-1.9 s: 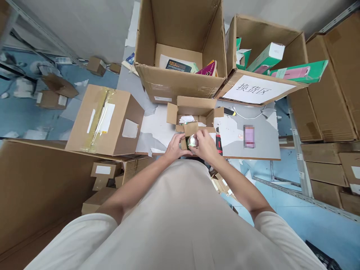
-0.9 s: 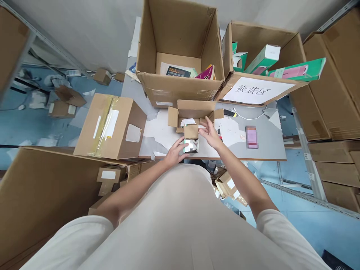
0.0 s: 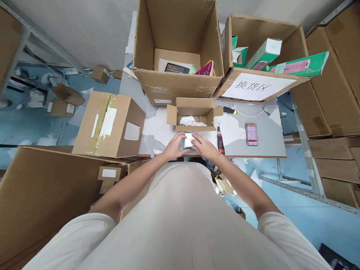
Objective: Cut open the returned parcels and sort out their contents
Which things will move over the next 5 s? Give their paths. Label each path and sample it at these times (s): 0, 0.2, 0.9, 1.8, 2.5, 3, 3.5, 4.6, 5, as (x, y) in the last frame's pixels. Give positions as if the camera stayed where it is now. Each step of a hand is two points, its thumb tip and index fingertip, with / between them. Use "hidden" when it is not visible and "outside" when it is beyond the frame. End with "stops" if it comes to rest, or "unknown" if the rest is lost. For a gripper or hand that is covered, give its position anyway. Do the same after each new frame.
green and white product box: (188, 142) (188, 141) (192, 145) (273, 40) (259, 59) (256, 61) stops
small open cardboard box: (195, 116) (195, 116) (195, 116) (195, 116) (195, 116) (195, 116) (196, 117) (255, 174) (259, 197)
left hand: (190, 151)/(187, 139) (190, 151)/(188, 139) (187, 132)/(181, 121) (183, 132)/(180, 123) (183, 132)/(179, 123) (183, 131)/(180, 121) (174, 131)/(173, 121) (227, 170)/(231, 155) (242, 187)/(248, 175)
right hand: (192, 147)/(190, 144) (192, 148)/(190, 144) (194, 154)/(191, 147) (285, 35)/(296, 28) (263, 62)/(269, 62) (251, 79)/(257, 75) (208, 129)/(210, 121) unknown

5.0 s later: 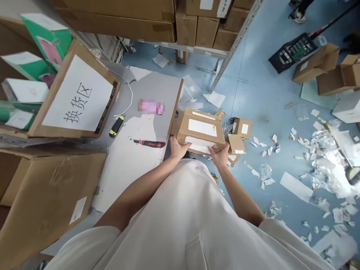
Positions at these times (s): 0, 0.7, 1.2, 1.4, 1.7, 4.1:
small open cardboard box: (201, 131) (206, 139) (212, 133) (207, 128) hidden hidden
cardboard parcel with yellow tape: outside outside outside outside outside (118, 186)
right hand: (210, 147)/(222, 141) (220, 140)/(220, 136) (228, 134)/(226, 129) (216, 126)/(215, 119) (165, 133)/(161, 130) (146, 170)/(142, 163)

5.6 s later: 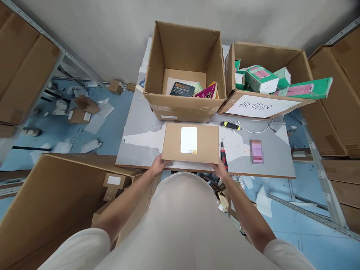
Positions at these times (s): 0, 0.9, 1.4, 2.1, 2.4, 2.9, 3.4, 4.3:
left hand: (172, 160)/(171, 156) (168, 141)/(166, 149) (172, 165)/(170, 160) (173, 142)/(169, 149) (165, 149)/(167, 149) (172, 159)/(171, 155) (171, 139)/(166, 147) (177, 152)/(169, 143)
right hand: (208, 163)/(210, 152) (216, 145)/(215, 147) (209, 166)/(210, 156) (214, 141)/(216, 148) (223, 153)/(219, 151) (212, 160)/(212, 156) (212, 140)/(216, 146) unknown

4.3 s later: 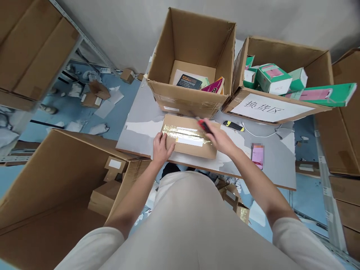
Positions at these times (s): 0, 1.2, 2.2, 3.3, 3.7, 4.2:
red and black utility knife: hidden (154, 122) (235, 147) (227, 155) (219, 163) (211, 161)
left hand: (174, 144)/(167, 134) (172, 146)/(168, 135) (173, 145)/(167, 135) (181, 153)/(172, 128) (181, 154)/(172, 128) (169, 115)/(171, 115)

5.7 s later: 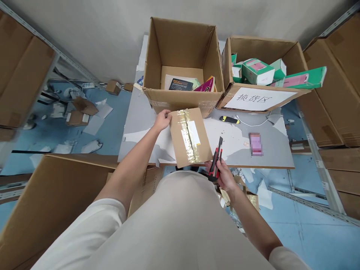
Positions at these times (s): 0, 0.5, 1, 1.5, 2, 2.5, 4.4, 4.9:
cardboard parcel with yellow tape: (190, 137) (185, 131) (185, 131) (186, 132) (186, 133) (186, 133) (191, 138) (190, 134)
red and black utility knife: (216, 160) (218, 119) (221, 140) (228, 143) (229, 153) (220, 144) (227, 146) (225, 130)
left hand: (170, 117)/(170, 113) (159, 145)/(157, 146) (185, 150)/(175, 126) (184, 149)/(175, 128) (185, 150)/(175, 127) (166, 152)/(160, 141) (165, 148)/(165, 149) (171, 140)/(166, 133)
right hand: (217, 159)/(215, 157) (218, 121)/(218, 121) (221, 142)/(222, 131) (225, 145)/(220, 134) (231, 157)/(229, 145) (217, 145)/(217, 142) (223, 148)/(224, 145) (221, 133)/(222, 130)

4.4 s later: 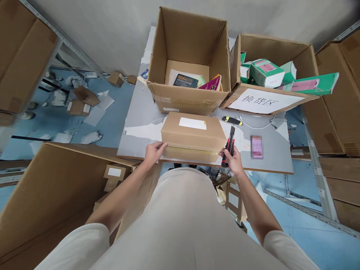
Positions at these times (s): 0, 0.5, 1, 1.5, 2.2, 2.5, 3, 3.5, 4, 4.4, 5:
cardboard parcel with yellow tape: (193, 137) (193, 133) (193, 131) stops
red and black utility knife: (228, 147) (228, 131) (189, 129) (179, 125) (191, 128) (223, 132) (240, 144) (231, 144) stops
left hand: (166, 145)/(166, 146) (172, 137)/(167, 129) (181, 146)/(180, 137) (180, 143)/(179, 135) (181, 144)/(181, 134) (182, 143)/(180, 134) (183, 142)/(181, 133) (190, 148)/(182, 126) stops
right hand: (224, 149)/(225, 146) (224, 134)/(225, 131) (195, 136)/(190, 127) (187, 128)/(178, 124) (198, 129)/(188, 126) (231, 135)/(221, 129) (241, 148)/(244, 136) (231, 146)/(233, 136) (232, 147)/(232, 137) (231, 145)/(233, 136) (234, 150)/(232, 139)

